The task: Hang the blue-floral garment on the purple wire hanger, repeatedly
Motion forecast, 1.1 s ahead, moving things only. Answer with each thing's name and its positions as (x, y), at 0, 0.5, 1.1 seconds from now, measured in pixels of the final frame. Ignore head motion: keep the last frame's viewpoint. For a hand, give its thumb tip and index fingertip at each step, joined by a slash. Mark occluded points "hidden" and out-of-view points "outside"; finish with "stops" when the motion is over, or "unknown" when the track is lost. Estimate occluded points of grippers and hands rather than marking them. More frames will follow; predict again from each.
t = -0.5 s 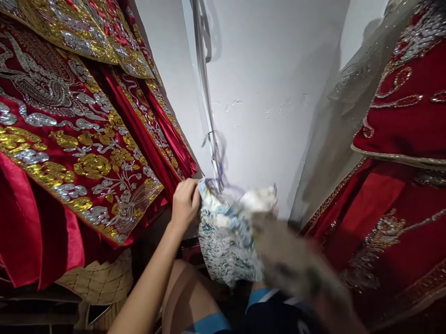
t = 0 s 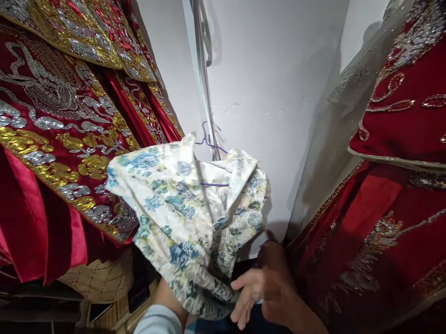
blue-floral garment: (222, 230) (214, 228) (213, 220)
right hand: (264, 307)/(229, 285) (238, 249)/(239, 255) (227, 245)/(227, 260)

